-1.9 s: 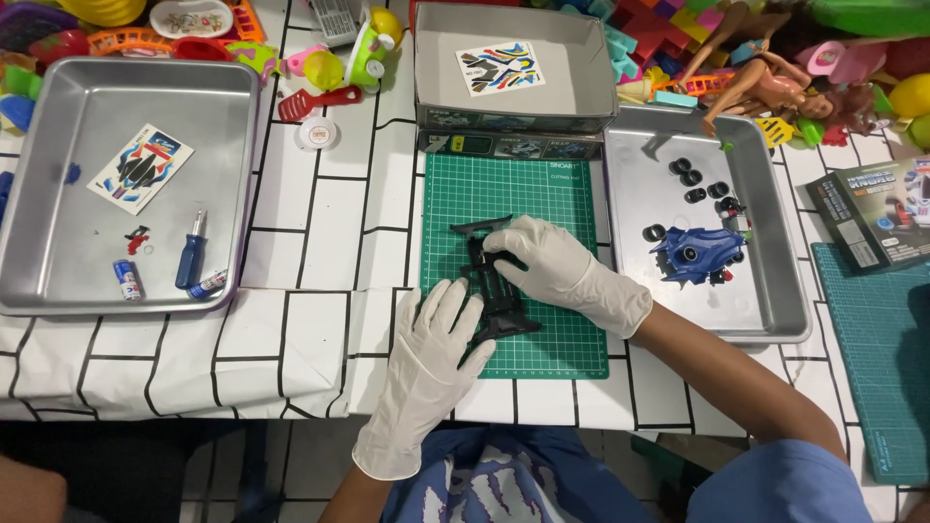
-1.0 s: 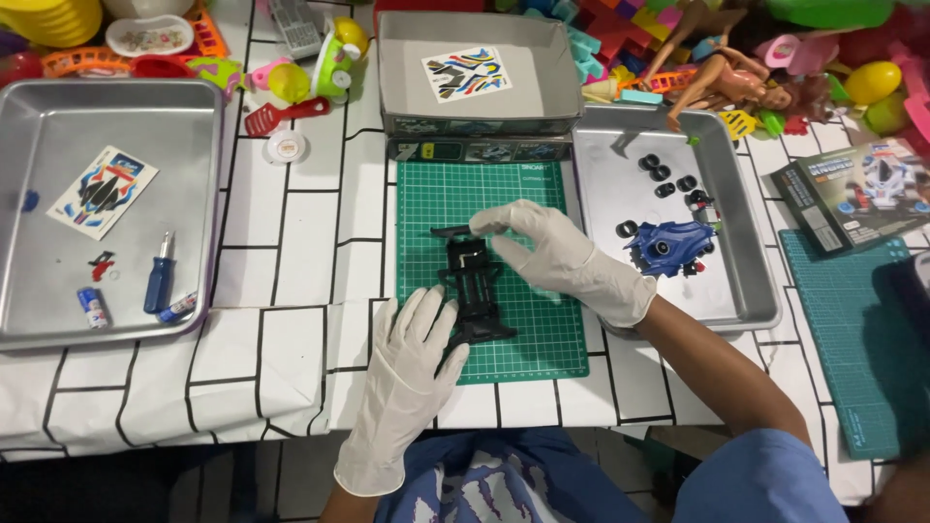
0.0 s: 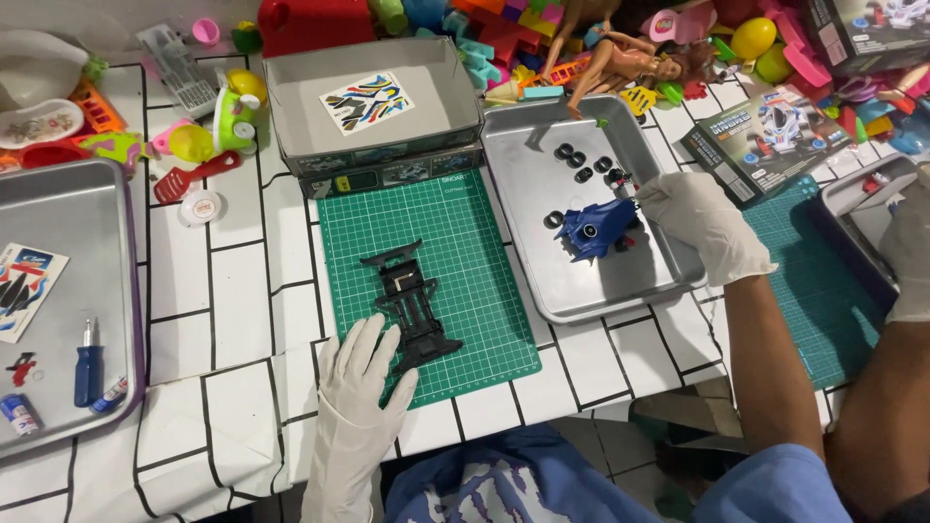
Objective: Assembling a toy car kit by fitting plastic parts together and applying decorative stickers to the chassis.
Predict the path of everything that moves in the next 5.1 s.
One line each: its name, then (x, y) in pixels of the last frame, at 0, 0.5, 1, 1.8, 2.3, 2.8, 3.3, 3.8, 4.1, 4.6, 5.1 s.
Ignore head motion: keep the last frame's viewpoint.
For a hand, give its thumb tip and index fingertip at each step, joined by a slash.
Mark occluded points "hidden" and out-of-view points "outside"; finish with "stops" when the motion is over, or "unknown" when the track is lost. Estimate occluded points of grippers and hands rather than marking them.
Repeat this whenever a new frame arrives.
blue toy car body shell: (596, 230) (560, 240) stops
black plastic parts sprue: (625, 238) (625, 238) (625, 238) (625, 238) (625, 238) (618, 226) (619, 209) (622, 211) (606, 213) stops
right hand: (653, 202)/(639, 199) (660, 192)/(635, 185) (632, 199)/(632, 185) (654, 173)/(633, 169) (631, 168)/(625, 166) (612, 201)/(614, 189) (653, 205)/(629, 198) (656, 217)/(638, 196) (685, 217)/(650, 197) (631, 217)/(619, 214) (517, 240)/(518, 234)

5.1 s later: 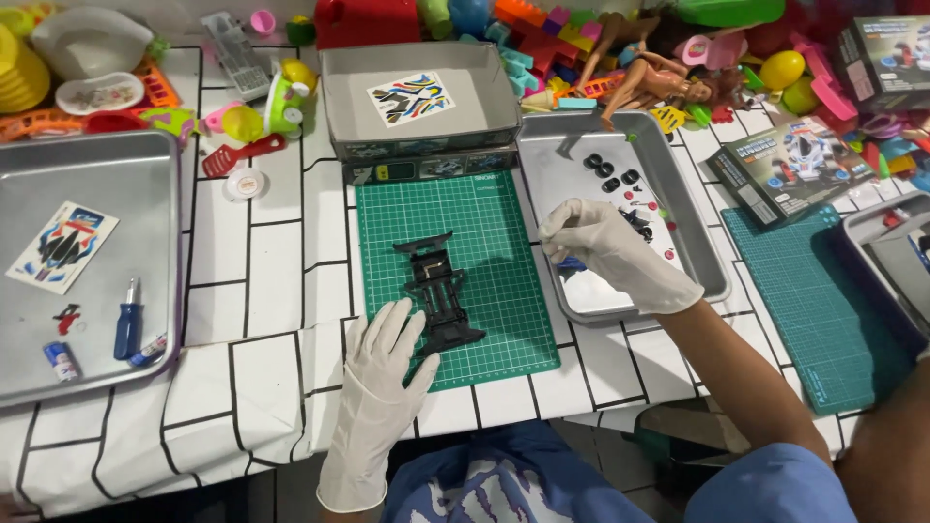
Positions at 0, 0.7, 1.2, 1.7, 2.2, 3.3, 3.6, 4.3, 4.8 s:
left hand: (433, 356)/(422, 315) (432, 353)/(420, 315) (433, 354)/(422, 316) (434, 355)/(419, 315) (433, 355)/(420, 314) (468, 347)/(417, 284) stops
right hand: (548, 241)/(550, 235) (478, 244)/(474, 244) (478, 251)/(469, 244) (466, 249)/(458, 248) (477, 234)/(466, 229) (444, 269)/(419, 244) (440, 275)/(421, 253) (444, 267)/(421, 252) (447, 271)/(425, 253)

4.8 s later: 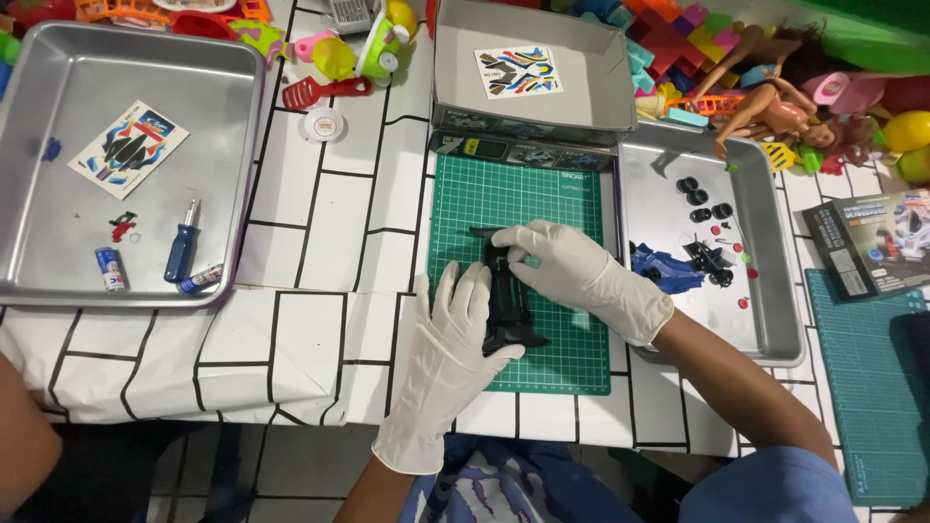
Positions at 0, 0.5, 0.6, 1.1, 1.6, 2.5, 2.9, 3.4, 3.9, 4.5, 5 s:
left hand: (524, 352)/(490, 274) (527, 347)/(484, 269) (527, 347)/(484, 268) (528, 346)/(484, 268) (527, 345)/(485, 269) (527, 345)/(488, 268) (529, 347)/(488, 268) (529, 350)/(492, 268) (527, 351)/(492, 271) (513, 363)/(471, 280) (490, 341)/(487, 284)
right hand: (515, 265)/(496, 241) (514, 266)/(491, 238) (518, 261)/(499, 235) (518, 275)/(501, 250) (517, 278)/(502, 249) (514, 275)/(499, 240) (530, 253)/(518, 245) (530, 253)/(500, 241) (537, 256)/(499, 244) (718, 245)/(708, 182) (793, 234)/(796, 209)

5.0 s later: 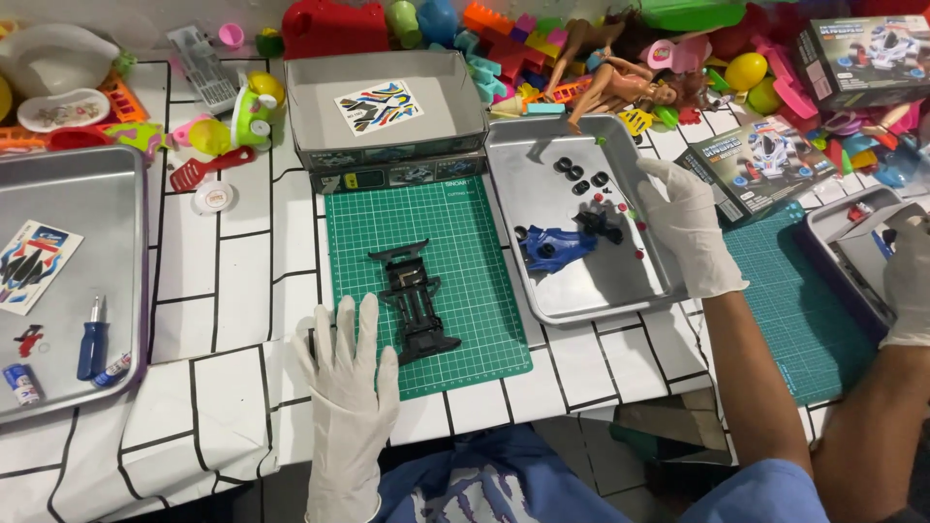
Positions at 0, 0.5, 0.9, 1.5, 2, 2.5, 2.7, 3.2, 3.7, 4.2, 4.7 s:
small silver and blue motor: hidden hidden hidden hidden hidden hidden hidden hidden (601, 183) (493, 261) (449, 326)
tiny white pinion gear: hidden hidden hidden hidden hidden (441, 296) (441, 296) hidden hidden hidden (434, 338)
left hand: (388, 351)/(368, 299) (361, 346)/(338, 323) (363, 349)/(342, 317) (367, 346)/(350, 321) (363, 348)/(347, 330) (385, 336)/(370, 317) (411, 317)/(405, 294) (441, 286)/(432, 278) (448, 283)/(444, 279) (423, 321)/(410, 308) (434, 351)/(421, 346)
right hand: (645, 184)/(639, 162) (596, 205)/(595, 207) (601, 211)/(588, 210) (590, 196)/(583, 204) (443, 292)/(459, 296) (620, 225)/(592, 217) (615, 222)/(594, 217) (603, 222)/(596, 196) (600, 200)/(600, 169) (491, 271)/(499, 237) (453, 336)/(467, 309)

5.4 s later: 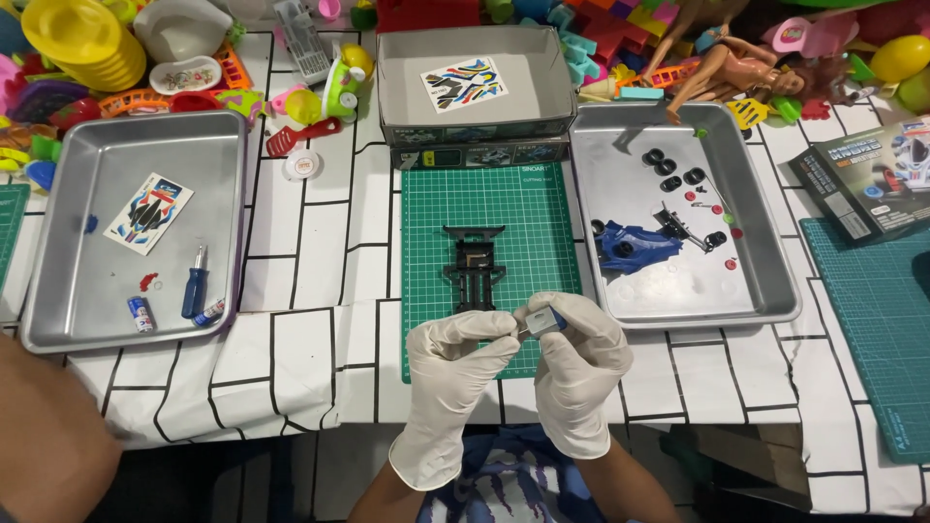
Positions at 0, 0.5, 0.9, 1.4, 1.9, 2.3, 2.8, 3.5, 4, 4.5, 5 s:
small silver and blue motor: (543, 321) (533, 322) (520, 339) (505, 355) (508, 359) (506, 354) (494, 362) (489, 362) (485, 345) (480, 346) (484, 334)
left hand: (520, 342)/(508, 324) (521, 357)/(507, 333) (515, 371)/(501, 364) (501, 388)/(485, 370) (494, 389)/(498, 391) (512, 393)/(481, 383) (512, 393)/(487, 372) (505, 383)/(479, 371) (493, 362)/(478, 337) (493, 363)/(467, 327) (484, 349)/(466, 311)
right hand: (545, 329)/(548, 305) (535, 327)/(540, 304) (522, 340)/(513, 331) (507, 349)/(502, 359) (511, 357)/(511, 335) (496, 361)/(507, 325) (482, 370)/(490, 341) (470, 367)/(479, 345) (470, 354)/(473, 324) (470, 369)/(479, 327) (472, 348)/(483, 316)

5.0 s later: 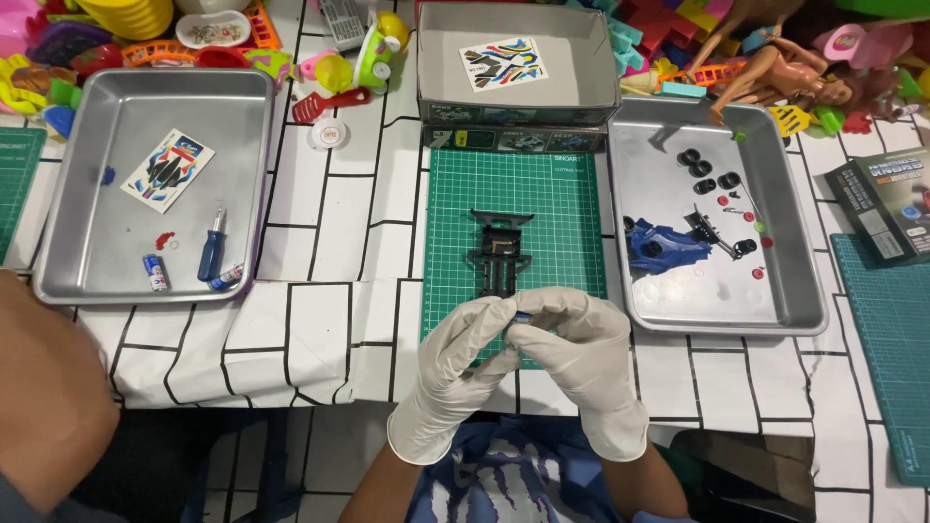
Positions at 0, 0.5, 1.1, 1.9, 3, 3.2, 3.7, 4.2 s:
small silver and blue motor: (520, 320) (520, 332) (517, 330) (534, 337) (506, 236) (500, 237) stops
left hand: (519, 335)/(506, 294) (526, 354)/(505, 319) (525, 339)/(495, 326) (531, 325)/(527, 314) (509, 315)/(467, 249) (514, 325)/(475, 257) (513, 322)/(482, 269) (514, 323)/(483, 274)
right hand: (506, 333)/(519, 302) (515, 338)/(528, 322) (518, 326)/(515, 320) (513, 350)/(527, 328) (516, 248)/(508, 227) (510, 247)/(501, 228) (509, 246)/(509, 241) (524, 236)/(526, 269)

